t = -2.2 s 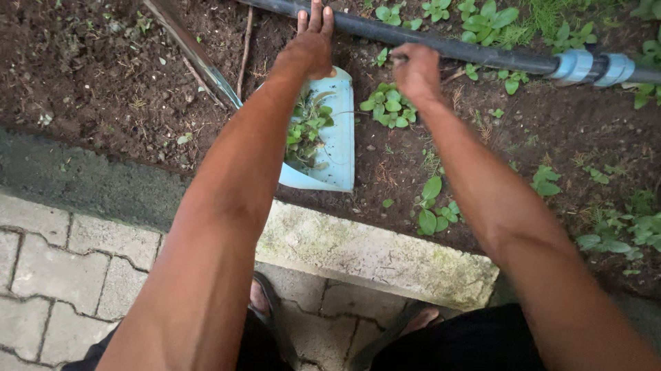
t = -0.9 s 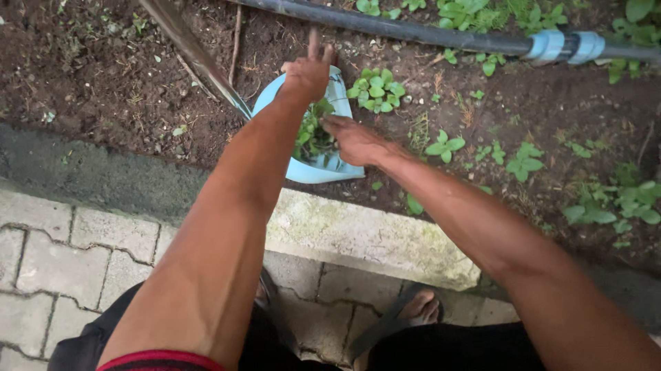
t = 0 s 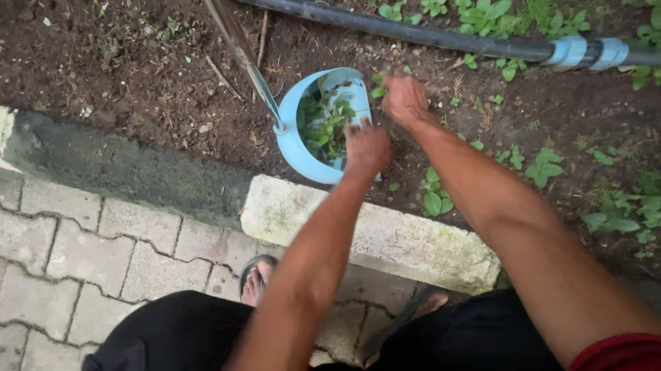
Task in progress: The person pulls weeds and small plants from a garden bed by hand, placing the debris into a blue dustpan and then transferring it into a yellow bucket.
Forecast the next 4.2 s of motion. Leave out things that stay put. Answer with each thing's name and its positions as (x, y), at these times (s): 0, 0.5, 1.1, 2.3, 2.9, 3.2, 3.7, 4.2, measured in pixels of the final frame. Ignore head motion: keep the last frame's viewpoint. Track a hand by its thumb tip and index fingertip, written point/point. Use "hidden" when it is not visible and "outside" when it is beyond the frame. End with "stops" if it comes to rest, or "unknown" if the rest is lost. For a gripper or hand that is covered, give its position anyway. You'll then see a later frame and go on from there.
bunch of small leafy weeds: (382, 85) (398, 55) (424, 65) (415, 35) (402, 90) (414, 31) (378, 101) (310, 119)
left hand: (384, 147)/(376, 136) (406, 142)/(387, 120) (407, 144)/(391, 131) (405, 144)/(388, 125) (404, 143)/(388, 130) (408, 148)/(389, 128) (404, 148)/(385, 114) (406, 149)/(387, 127)
right hand: (387, 97)/(381, 85) (404, 54)/(398, 52) (434, 61)/(422, 55) (418, 46)/(415, 37) (408, 93)/(405, 90) (416, 44)/(417, 32) (387, 105)/(384, 91) (390, 58)/(382, 44)

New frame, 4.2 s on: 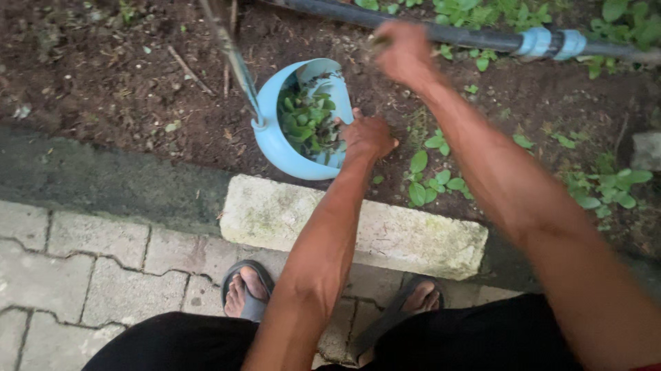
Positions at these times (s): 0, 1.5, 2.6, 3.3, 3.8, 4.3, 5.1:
blue long-handled dustpan: (304, 118) (304, 118) (335, 123) (346, 114) stops
bunch of broad-leaved weeds: (427, 181) (427, 181) (427, 181) (413, 168) (424, 158) (430, 160) (446, 137)
left hand: (395, 144)/(375, 121) (271, 125)/(212, 122) (303, 128)/(277, 93) (379, 189)/(366, 172) (381, 195)/(367, 181) stops
right hand: (380, 51)/(373, 37) (363, 146)/(353, 143) (409, 98)/(409, 88) (393, 174)/(390, 166) (404, 161)/(399, 160) (409, 162)/(408, 159) (428, 146)/(424, 142)

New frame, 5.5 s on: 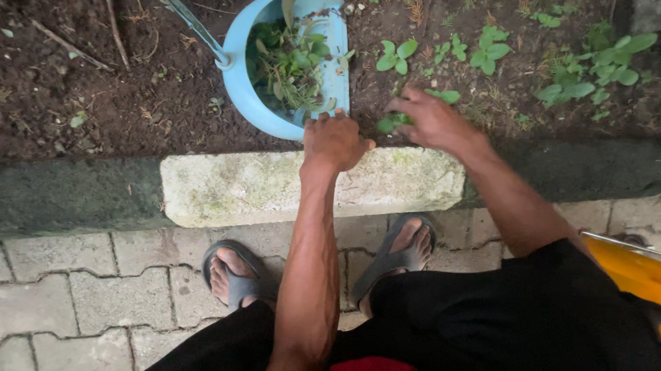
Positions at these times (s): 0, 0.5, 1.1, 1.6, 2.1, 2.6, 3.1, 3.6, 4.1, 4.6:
bunch of broad-leaved weeds: (398, 121) (453, 56) (393, 53) (435, 65) (436, 96) (483, 24) (276, 82) stops
handful of tiny weeds with soil: hidden hidden hidden hidden hidden hidden (458, 91) (486, 75) (447, 67) (447, 62)
right hand: (399, 131)/(389, 116) (435, 55)/(436, 49) (409, 58)/(391, 40) (434, 64)/(433, 55) (438, 90)/(426, 86) (372, 97)/(355, 88) (452, 92)/(442, 83) (465, 70)/(466, 67) (431, 72)/(428, 62) (443, 63)/(442, 51)

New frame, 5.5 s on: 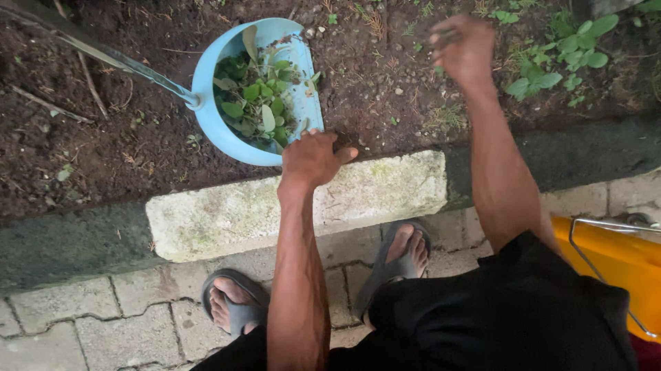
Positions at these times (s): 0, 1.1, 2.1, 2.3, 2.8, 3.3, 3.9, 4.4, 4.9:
handful of tiny weeds with soil: (444, 39) hidden hidden (358, 19) (348, 8) (349, 35) (350, 70) (413, 59) (430, 50)
left hand: (356, 152)/(332, 138) (357, 154)/(334, 146) (359, 155)/(337, 151) (359, 155)/(337, 151) (360, 155)/(337, 150) (360, 157)/(339, 146) (358, 155)/(336, 147) (356, 155)/(333, 146) (354, 156)/(332, 142)
right hand: (444, 38)/(434, 27) (381, 13)/outside outside (355, 18)/(350, 6) (350, 9)/outside unknown

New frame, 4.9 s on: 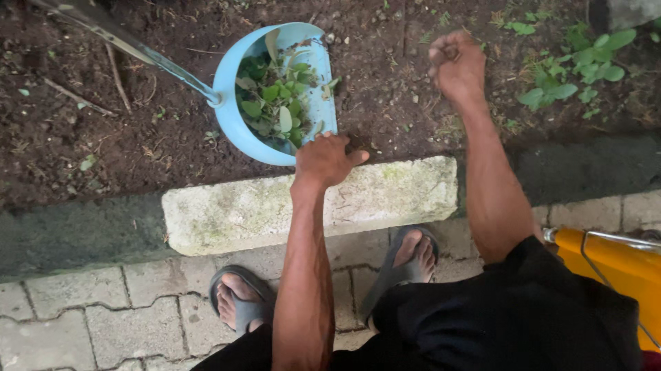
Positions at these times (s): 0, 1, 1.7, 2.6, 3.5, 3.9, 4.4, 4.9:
blue long-handled dustpan: (276, 94) (276, 94) (276, 94) (299, 140) (305, 137) (267, 130) (270, 142) (288, 120)
black irrigation pipe with blue coupling: hidden hidden hidden outside outside outside (305, 2) (320, 35)
handful of tiny weeds with soil: (448, 53) (308, 92) hidden hidden hidden hidden hidden hidden
left hand: (367, 155)/(345, 140) (366, 156)/(343, 151) (196, 88)/(158, 76) (219, 94)/(235, 99) (265, 119)/(257, 114) (246, 124)/(236, 126) (234, 118)/(225, 120) (244, 131)/(219, 101)
right hand: (431, 58)/(431, 51) (327, 85)/(325, 66) (328, 176)/(322, 151) (353, 208)/(359, 179) (347, 230)/(343, 208) (160, 230)/(162, 207) (326, 18)/outside (325, 39)/(332, 20)

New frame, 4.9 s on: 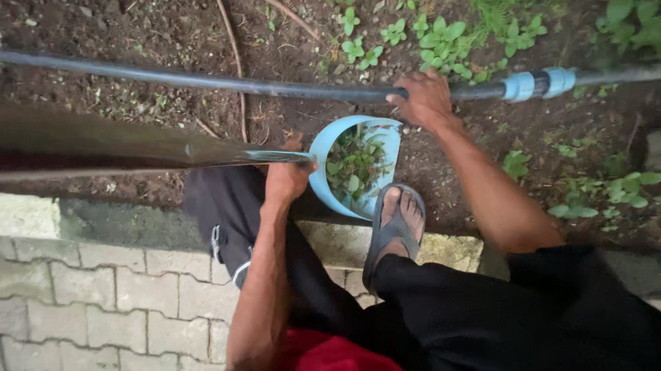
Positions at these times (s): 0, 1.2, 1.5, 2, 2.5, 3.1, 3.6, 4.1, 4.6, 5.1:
blue long-handled dustpan: (354, 166) (333, 138) stops
black irrigation pipe with blue coupling: (382, 95) (369, 117) (372, 116) (366, 113) (364, 114) (359, 134) (357, 132) (362, 134) (367, 139) (358, 135)
bunch of green seedlings: (362, 53) (362, 53) (337, 35) (367, 33) (349, 62) (369, 58) (380, 47) (322, 38) (312, 24) (346, 15)
left hand: (315, 164)/(301, 139) (300, 113)/(297, 110) (299, 111)/(297, 107) (292, 109)/(294, 101) (301, 191)/(311, 184) (350, 135)/(345, 126) (347, 133)/(342, 124) (347, 134)/(342, 131) (349, 137)/(344, 130) (343, 134)/(338, 129)
right hand: (387, 103)/(394, 89) (329, 72)/(319, 68) (339, 43)/(335, 34) (364, 31)/(363, 28) (349, 78)/(349, 59) (373, 72)/(370, 56) (376, 52)/(371, 46) (332, 53)/(323, 38) (315, 37)/(313, 14) (349, 23)/(349, 11)

